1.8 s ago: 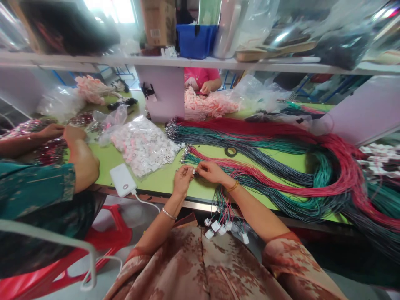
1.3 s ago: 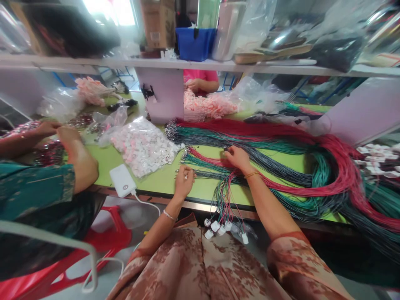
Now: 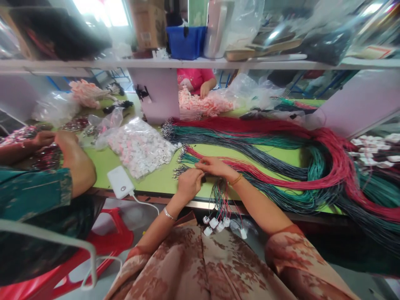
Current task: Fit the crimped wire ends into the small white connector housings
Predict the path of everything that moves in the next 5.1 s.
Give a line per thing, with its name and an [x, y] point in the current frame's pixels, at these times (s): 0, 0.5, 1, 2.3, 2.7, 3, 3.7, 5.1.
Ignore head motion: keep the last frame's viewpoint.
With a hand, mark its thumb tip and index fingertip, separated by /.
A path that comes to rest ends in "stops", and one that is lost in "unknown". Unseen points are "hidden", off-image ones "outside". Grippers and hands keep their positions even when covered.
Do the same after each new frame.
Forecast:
black tape roll: [203, 178] [196, 160] [200, 183] [220, 166] [227, 148] [229, 152] stops
white connector housing: hidden hidden hidden hidden hidden hidden [162, 154] [180, 170]
left hand: [203, 175]/[204, 178] [197, 173]/[195, 175] [195, 175]/[195, 172] [202, 178]/[199, 181] [224, 209]/[220, 206] [231, 219]/[222, 211] [164, 157]/[167, 156] [180, 167]/[180, 166]
right hand: [197, 167]/[200, 169] [196, 162]/[203, 156] [202, 170]/[202, 183] [204, 173]/[199, 165] [225, 151]/[226, 147] [196, 166]/[196, 166] [195, 171]/[195, 170] [184, 169]/[189, 172]

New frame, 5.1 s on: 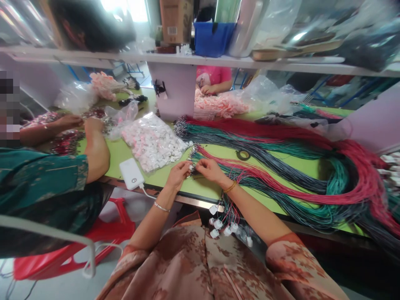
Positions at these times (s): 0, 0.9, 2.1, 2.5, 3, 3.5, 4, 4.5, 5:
left hand: [192, 164]/[191, 164] [195, 163]/[195, 164] stops
right hand: [196, 167]/[199, 171] [208, 159]/[208, 159] [201, 167]/[204, 169] [202, 166]/[204, 169] [200, 169]/[203, 173] [203, 161]/[204, 164] [202, 163]/[205, 168] [206, 149]/[207, 151] [203, 165]/[204, 167]

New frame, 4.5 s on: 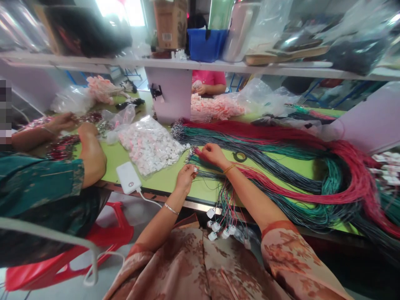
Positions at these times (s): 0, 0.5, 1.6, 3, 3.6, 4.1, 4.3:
white connector housing: [195, 169] [194, 170] [195, 172] [223, 221] stops
right hand: [203, 151]/[203, 154] [199, 168]/[200, 170] [197, 171]/[202, 176] [196, 173]/[197, 174] [198, 174]/[198, 175] [199, 167]/[198, 170] [202, 162]/[202, 161]

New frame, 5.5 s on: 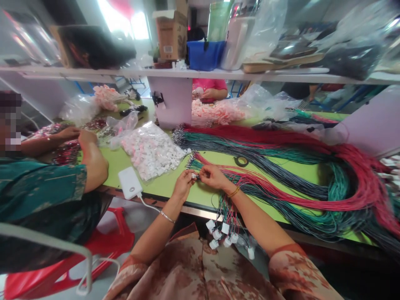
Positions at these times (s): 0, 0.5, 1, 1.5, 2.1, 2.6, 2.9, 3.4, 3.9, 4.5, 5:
white connector housing: [194, 176] [197, 175] [197, 176] [195, 177] [194, 176] [197, 178] [197, 176] hidden hidden [207, 214] [207, 214]
left hand: [193, 173]/[192, 172] [196, 174]/[194, 173] [197, 173]/[196, 174] [196, 174]/[195, 174] [195, 173]/[193, 172] [198, 175]/[197, 176] [197, 174]/[197, 175] [238, 237]/[238, 224] [173, 166]/[176, 164] [187, 166]/[185, 166] [193, 170]/[191, 168]
right hand: [201, 178]/[202, 179] [200, 178]/[201, 179] [203, 166]/[203, 170] [214, 157]/[214, 160] [201, 175]/[202, 176] [202, 180]/[202, 181] [202, 179]/[203, 182] [200, 179]/[198, 178] [202, 175]/[202, 177] [199, 174]/[200, 175] [198, 175]/[202, 179]

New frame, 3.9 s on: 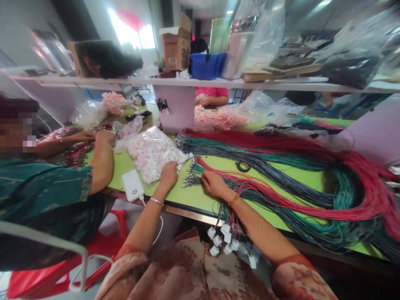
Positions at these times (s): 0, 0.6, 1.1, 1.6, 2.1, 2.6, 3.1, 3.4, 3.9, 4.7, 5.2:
white connector housing: hidden [190, 172] [195, 177] [196, 178] [196, 180] [196, 181] [197, 181] [198, 178] [200, 180] stops
left hand: [175, 169]/[179, 168] [189, 170]/[187, 170] [195, 174]/[193, 172] [199, 179]/[197, 175] [199, 180]/[197, 176] [198, 180]/[198, 178] [199, 181]/[197, 177] [199, 176]/[198, 176] [200, 177]/[199, 177] stops
right hand: [204, 179]/[204, 181] [201, 178]/[201, 179] [200, 179]/[203, 184] [202, 180]/[204, 184] [201, 180]/[204, 184] [201, 183]/[203, 186] [206, 173]/[206, 173] [209, 169]/[209, 171] [198, 163]/[199, 166] [206, 183]/[207, 183] [207, 167]/[206, 169]

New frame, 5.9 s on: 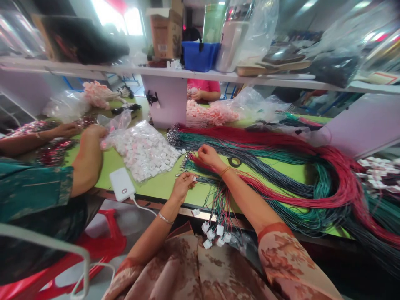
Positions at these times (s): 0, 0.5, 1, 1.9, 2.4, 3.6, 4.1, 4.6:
white connector housing: [194, 178] [193, 177] [193, 178] [194, 178] [192, 181] [204, 214] stops
white connector housing: hidden hidden hidden hidden hidden [172, 163] [189, 174] [190, 177]
left hand: [195, 176]/[193, 177] [194, 175]/[193, 175] [194, 174]/[193, 176] [196, 174]/[194, 176] [201, 182]/[202, 184] [175, 167]/[176, 163] [190, 173]/[188, 172] [193, 176]/[189, 175]
right hand: [199, 153]/[199, 155] [198, 171]/[199, 174] [201, 178]/[202, 179] [197, 179]/[199, 180] [198, 175]/[200, 179] [192, 176]/[191, 177] [194, 177]/[197, 181] [193, 180]/[196, 185]

